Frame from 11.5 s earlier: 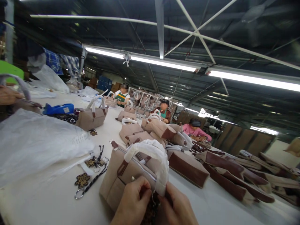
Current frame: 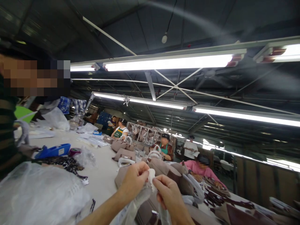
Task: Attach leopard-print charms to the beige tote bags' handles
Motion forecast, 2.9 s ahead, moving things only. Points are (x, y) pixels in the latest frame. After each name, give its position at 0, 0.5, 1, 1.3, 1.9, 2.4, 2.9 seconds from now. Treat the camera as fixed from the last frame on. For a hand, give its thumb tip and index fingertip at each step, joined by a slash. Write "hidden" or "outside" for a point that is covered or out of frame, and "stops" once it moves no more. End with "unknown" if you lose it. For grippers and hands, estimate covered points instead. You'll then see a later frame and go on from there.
beige tote bag with white-wrapped handles: (144, 203) (144, 204) (149, 220) (146, 218) (160, 213) (148, 204) (157, 213)
left hand: (148, 173)/(149, 178) (149, 173)/(149, 179) (149, 174)/(149, 183) (149, 175)/(149, 185) (147, 177)/(149, 183) (145, 174)/(149, 174) (157, 184)/(161, 187)
right hand: (153, 178)/(151, 187) (152, 175)/(152, 185) (151, 176)/(150, 185) (152, 175)/(151, 184) (152, 170)/(151, 177) (154, 163)/(156, 170) (159, 167)/(161, 174)

